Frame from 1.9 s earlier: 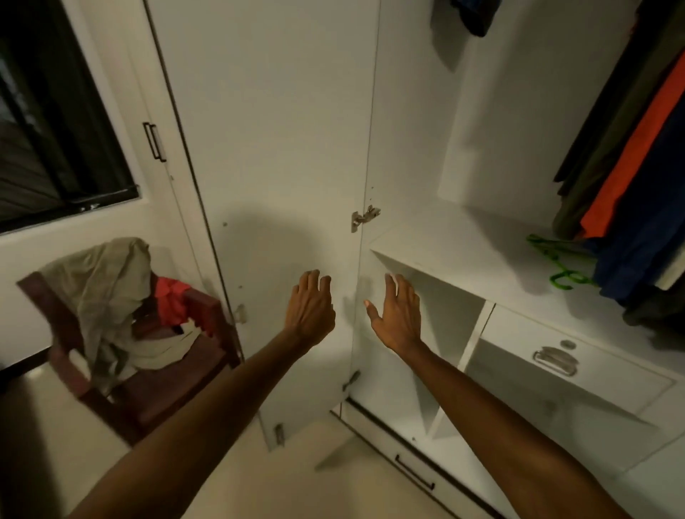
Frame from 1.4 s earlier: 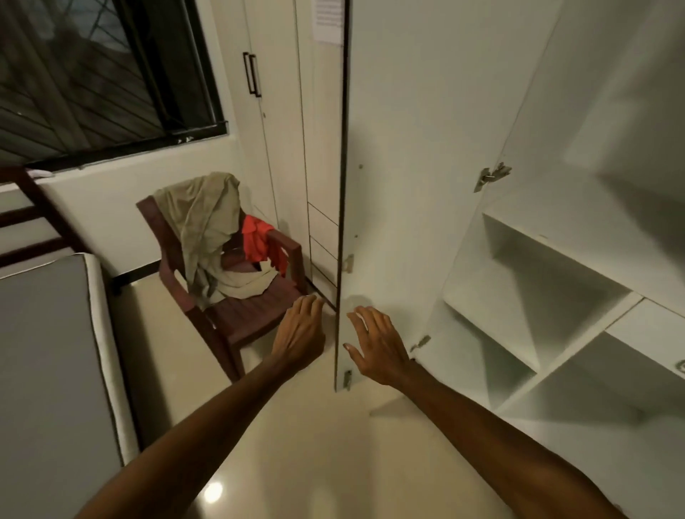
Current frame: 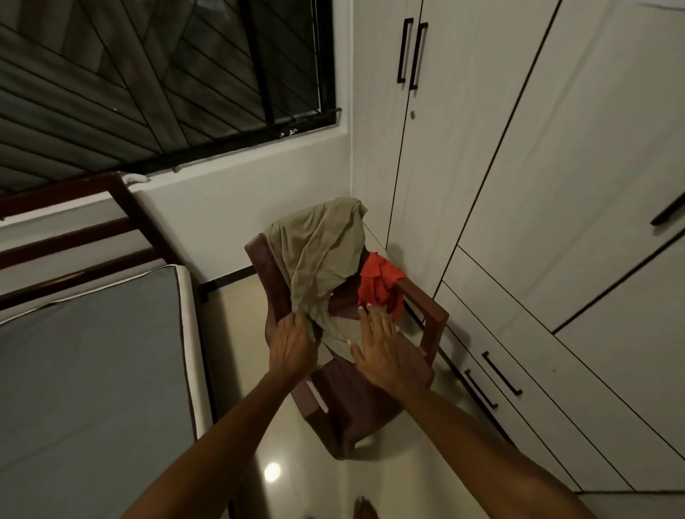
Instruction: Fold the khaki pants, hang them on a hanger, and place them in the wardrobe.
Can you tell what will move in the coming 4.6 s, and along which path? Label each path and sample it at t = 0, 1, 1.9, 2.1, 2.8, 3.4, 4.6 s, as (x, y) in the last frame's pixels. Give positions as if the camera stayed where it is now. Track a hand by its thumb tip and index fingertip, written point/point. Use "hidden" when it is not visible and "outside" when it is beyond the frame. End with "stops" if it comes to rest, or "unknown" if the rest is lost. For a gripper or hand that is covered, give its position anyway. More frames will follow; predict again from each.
khaki pants: (319, 262) (313, 267) (322, 251) (331, 277) (341, 353) outside outside
left hand: (320, 339)/(307, 318) (285, 221)/(283, 230) (315, 182)/(323, 188) (323, 210)/(332, 211) (309, 269)/(335, 268) (211, 471)/(291, 451) outside
right hand: (349, 337)/(364, 307) (333, 211)/(345, 219) (369, 240)/(360, 244) (363, 283)/(361, 289) (416, 392)/(421, 371) outside outside

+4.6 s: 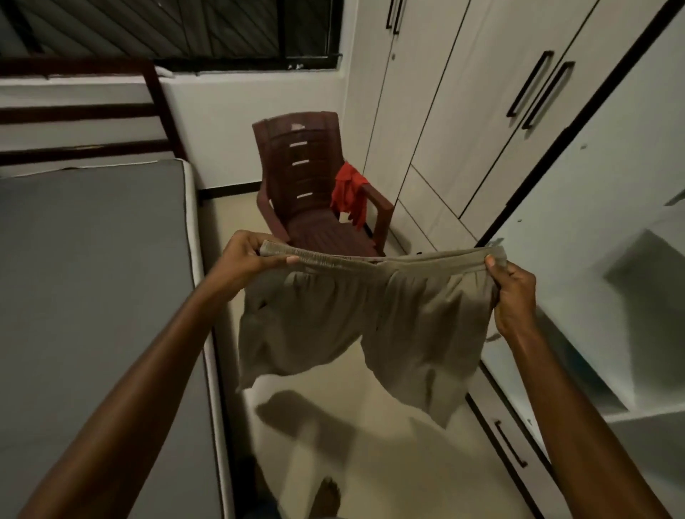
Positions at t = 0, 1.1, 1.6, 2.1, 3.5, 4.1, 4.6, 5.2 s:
khaki pants: (369, 321) (44, 331) (59, 382) (80, 381) (48, 386) (64, 389) (77, 387) (84, 386)
left hand: (294, 260)/(292, 258) outside (22, 460)/(18, 470) (88, 432)/(90, 435) (63, 476)/(77, 479) (96, 508)/(99, 496) (156, 493)/(151, 518) (173, 474)/(172, 476)
right hand: (483, 259)/(475, 265) (6, 214)/(37, 213) (78, 351)/(81, 354) (130, 399)/(138, 387) (101, 412)/(88, 418) (150, 439)/(144, 441) (173, 444)/(176, 441) (194, 425)/(193, 418)

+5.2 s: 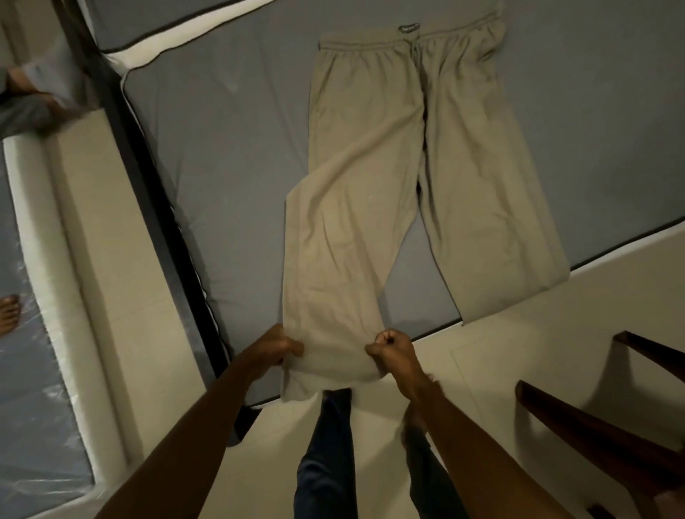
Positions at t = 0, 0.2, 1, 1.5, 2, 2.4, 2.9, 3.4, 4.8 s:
khaki pants: (412, 182) (416, 194) (420, 182) (416, 179) (394, 137) (395, 129) (394, 127) (394, 137) (400, 141)
left hand: (308, 358)/(311, 338) (331, 378)/(319, 362) (330, 185)/(304, 185) (335, 67)/(322, 76) (284, 24)/(278, 38) (303, 61)/(270, 64) (290, 192)/(286, 209) (296, 294)/(286, 301) (476, 272)/(464, 272)
right hand: (370, 351)/(379, 345) (400, 364)/(407, 345) (516, 201)/(522, 198) (474, 62)/(487, 59) outside (459, 34)/outside (443, 111)/(456, 83) (431, 292)/(433, 261) (557, 246)/(569, 244)

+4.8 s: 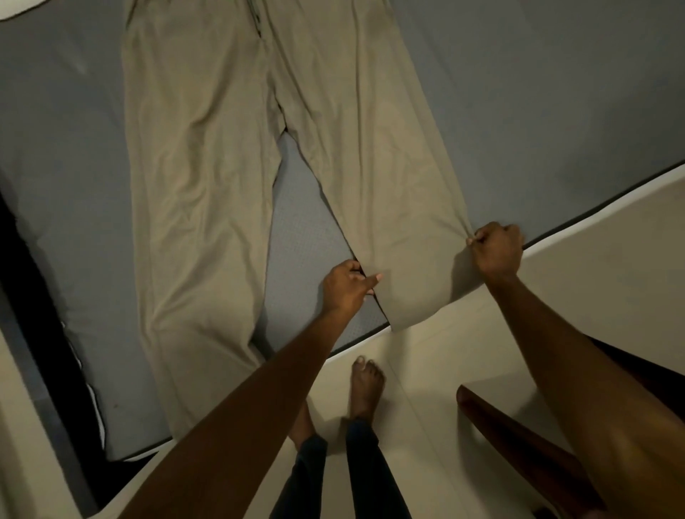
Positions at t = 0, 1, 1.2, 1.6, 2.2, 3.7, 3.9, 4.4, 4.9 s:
khaki pants: (287, 131) (258, 148) (253, 148) (254, 136) (373, 138) (363, 93) (373, 91) (374, 112) (359, 114)
left hand: (380, 279)/(369, 280) (179, 357)/(173, 360) (182, 352)/(178, 358) (161, 273)/(162, 284) (424, 151)/(420, 156) outside outside outside/(253, 10) outside
right hand: (472, 244)/(484, 241) (157, 433)/(192, 391) (182, 414)/(198, 388) (244, 392)/(233, 399) (503, 303)/(495, 320) (382, 104)/(380, 107) (407, 91)/(410, 98) (412, 53)/(417, 64) outside

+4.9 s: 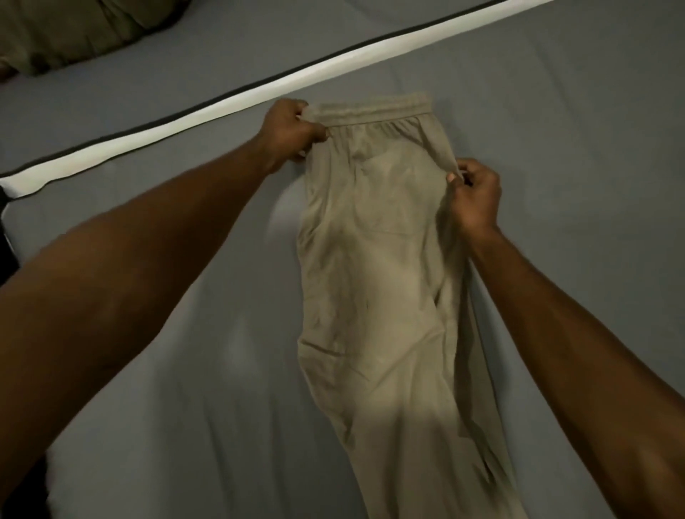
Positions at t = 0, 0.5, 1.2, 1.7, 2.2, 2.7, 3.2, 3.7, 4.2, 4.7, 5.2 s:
khaki pants: (385, 332) (387, 335) (387, 339) (392, 335) (394, 351) (390, 364) (401, 394) (403, 425) (404, 434) (417, 494) outside
left hand: (324, 137)/(317, 129) (305, 133)/(295, 137) (318, 349)/(311, 332) (347, 396)/(339, 384) (372, 482)/(339, 452) outside outside outside outside outside outside
right hand: (452, 178)/(446, 168) (425, 157)/(428, 164) (464, 318)/(472, 301) (468, 393)/(468, 375) outside/(502, 506) outside outside outside outside outside outside

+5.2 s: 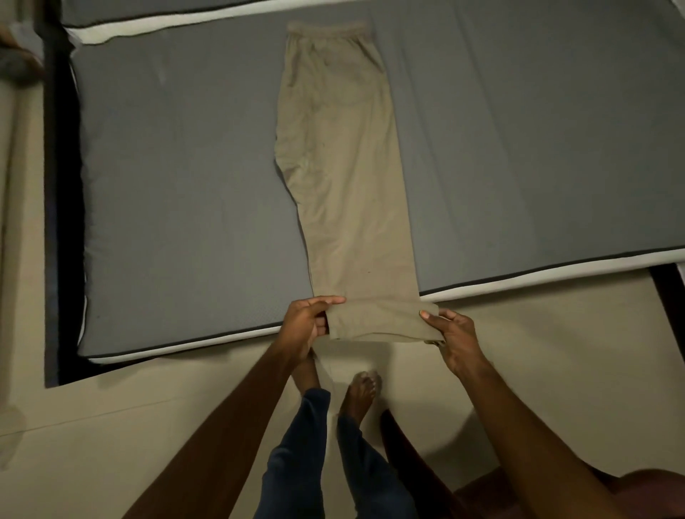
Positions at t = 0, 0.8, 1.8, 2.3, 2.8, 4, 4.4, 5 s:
khaki pants: (348, 177) (334, 111) (333, 126) (324, 180) (323, 177) (321, 185) (320, 196) (316, 203)
left hand: (329, 306)/(342, 303) (288, 62)/(280, 55) (300, 184)/(290, 187) (261, 239)/(244, 234) (259, 266)/(257, 258) (269, 276)/(273, 245) (262, 286)/(261, 273) (241, 270)/(241, 272)
right hand: (421, 317)/(425, 312) (380, 40)/(388, 30) (379, 196)/(392, 186) (350, 269)/(353, 262) (350, 272)/(353, 264) (341, 292)/(359, 255) (353, 297)/(351, 275) (352, 302)/(350, 283)

